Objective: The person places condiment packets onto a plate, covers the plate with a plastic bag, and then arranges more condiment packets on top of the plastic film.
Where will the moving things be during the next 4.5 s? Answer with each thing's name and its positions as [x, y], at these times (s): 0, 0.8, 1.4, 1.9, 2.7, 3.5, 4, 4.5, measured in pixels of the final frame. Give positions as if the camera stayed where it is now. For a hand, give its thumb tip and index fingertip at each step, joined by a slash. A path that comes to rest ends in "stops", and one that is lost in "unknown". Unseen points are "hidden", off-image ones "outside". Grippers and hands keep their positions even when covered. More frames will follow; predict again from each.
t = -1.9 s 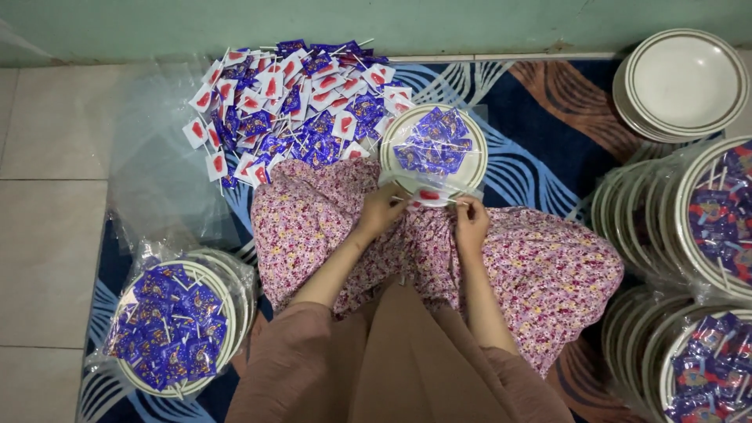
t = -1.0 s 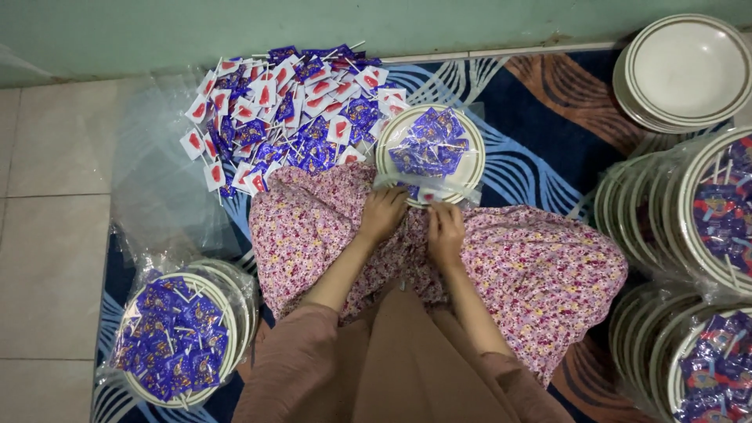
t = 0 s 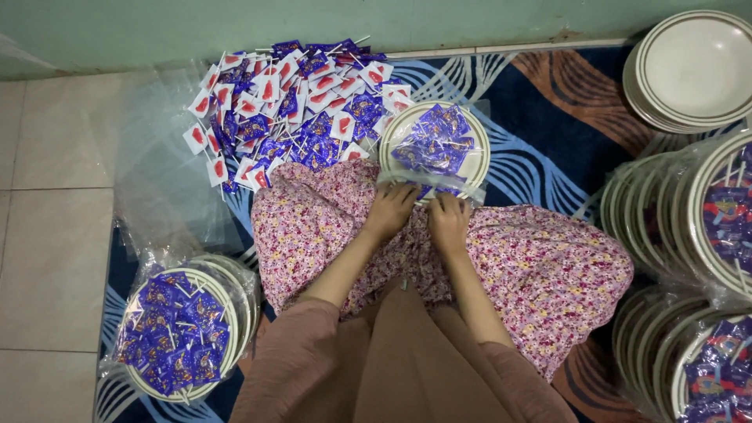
purple and white lollipop packets: [432, 188] [429, 163] hidden hidden hidden hidden hidden hidden
purple and white lollipop packets: hidden hidden hidden hidden [313, 150] [315, 155] [393, 190] [423, 198]
left hand: [416, 204]/[423, 190] [416, 197]/[420, 180] [378, 174]/[382, 165] [316, 155]/[310, 143] [318, 160]/[304, 151] [317, 148]/[308, 147] [386, 190]/[383, 190] [406, 200]/[397, 199]
right hand: [431, 199]/[432, 205] [415, 198]/[430, 181] [423, 199]/[433, 185] [417, 195]/[426, 180] [417, 197]/[427, 182] [412, 202]/[422, 188] [413, 216]/[417, 192] [431, 200]/[437, 195]

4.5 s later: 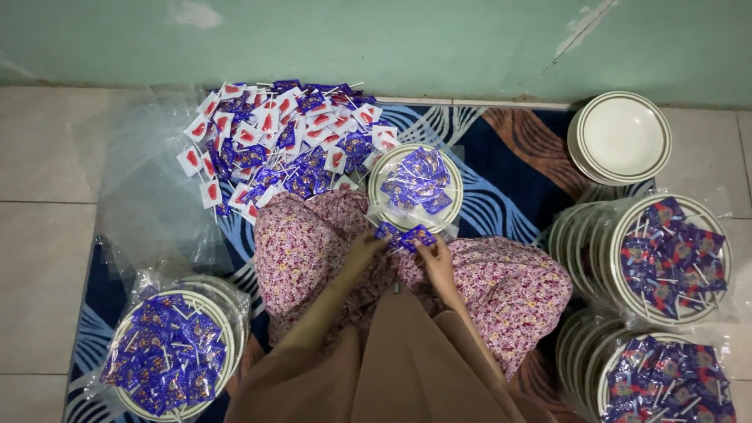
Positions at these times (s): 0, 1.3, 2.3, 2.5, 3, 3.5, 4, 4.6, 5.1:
purple and white lollipop packets: [407, 237] [414, 228] [411, 216] [410, 216] hidden hidden hidden hidden hidden
left hand: [392, 238]/[383, 235] [408, 244]/[404, 219] [399, 235]/[406, 220] [398, 236]/[405, 219] [303, 183]/[299, 176] [279, 192]/[249, 186] [277, 191]/[249, 188] [276, 180]/[253, 183] [281, 194]/[260, 185]
right hand: [415, 242]/[419, 237] [417, 242]/[420, 227] [407, 223]/[420, 215] [408, 227]/[417, 218] [409, 228]/[423, 220] [408, 228]/[423, 221] [406, 227]/[420, 220] stops

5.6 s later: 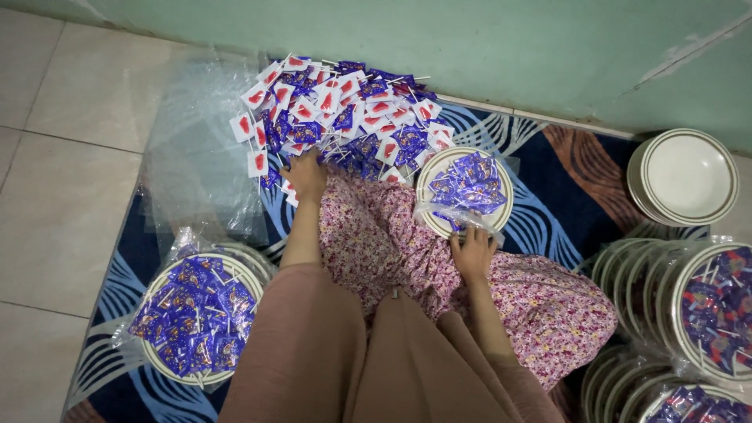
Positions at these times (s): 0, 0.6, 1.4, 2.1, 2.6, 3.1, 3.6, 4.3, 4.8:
purple and white lollipop packets: [291, 170] [290, 143] [268, 155] [254, 151] [393, 184] [456, 239] [453, 245] [467, 234] [464, 229]
left hand: [323, 166]/[320, 158] [310, 144]/[304, 139] [292, 156]/[279, 155] [266, 164]/[259, 163] [400, 179]/[387, 175] [438, 221]/[432, 225] [453, 249]/[440, 231] [451, 233]/[453, 221] [462, 235]/[451, 217]
right hand: [450, 232]/[465, 225] [450, 233]/[462, 227] [452, 233]/[465, 226] [451, 234]/[466, 226] [456, 231]/[458, 226] [480, 251]/[479, 248] [468, 243]/[479, 237] [472, 243]/[481, 233] [464, 240]/[473, 226]

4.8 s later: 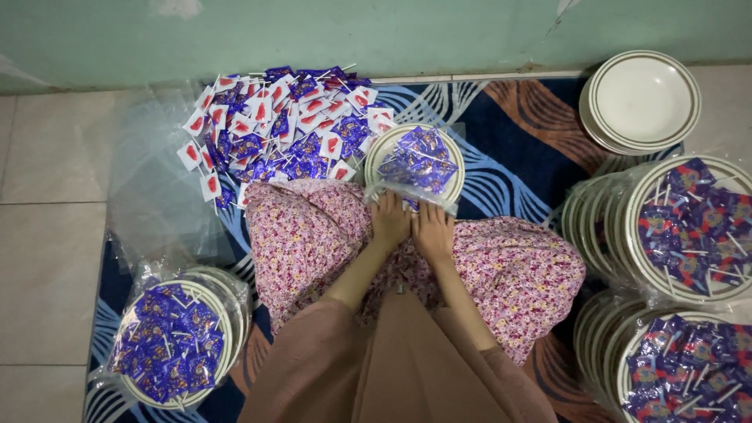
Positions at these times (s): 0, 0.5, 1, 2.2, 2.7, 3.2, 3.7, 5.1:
purple and white lollipop packets: hidden hidden hidden hidden hidden [308, 168] [291, 161] [274, 150]
left hand: [413, 210]/[398, 194] [411, 194]/[399, 198] [405, 202]/[399, 203] [322, 192]/[325, 178] [338, 187]/[312, 170] [320, 183]/[317, 186] [294, 162]/[295, 161] [269, 154]/[268, 148]

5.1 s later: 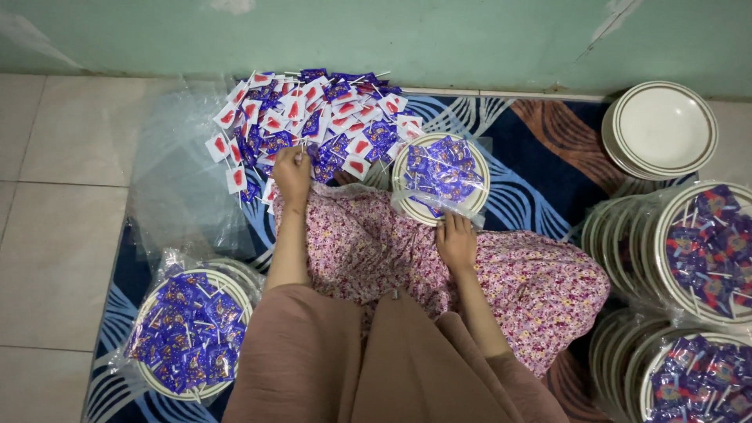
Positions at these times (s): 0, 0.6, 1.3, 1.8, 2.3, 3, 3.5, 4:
purple and white lollipop packets: [310, 150] [332, 139] [432, 220] [434, 212] [432, 208] stops
left hand: [305, 154]/[305, 148] [324, 140]/[321, 135] [413, 216]/[409, 211] [416, 212]/[414, 216] [418, 209]/[415, 209] [420, 228]/[426, 211] [423, 229]/[423, 206] [424, 231]/[424, 204]
right hand: [438, 222]/[444, 210] [437, 224]/[441, 214] [452, 218]/[455, 214] [459, 217]/[461, 215] [439, 220]/[447, 207] stops

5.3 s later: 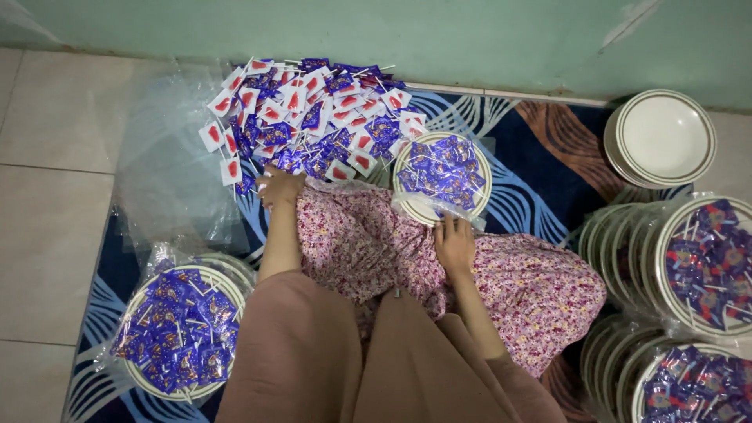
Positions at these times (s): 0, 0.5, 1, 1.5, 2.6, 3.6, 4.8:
purple and white lollipop packets: hidden hidden [292, 177] [284, 172] [257, 154] [438, 225] [450, 219]
left hand: [306, 174]/[265, 167] [300, 187]/[260, 176] [295, 185]/[261, 173] [295, 170]/[252, 165] [246, 153]/[249, 144] [428, 232]/[438, 213] [449, 243]/[445, 245]
right hand: [437, 223]/[445, 212] [433, 222]/[442, 212] [434, 222]/[443, 214] [434, 222]/[444, 214] [434, 223]/[443, 217] [448, 228]/[444, 221] [458, 233]/[460, 221]

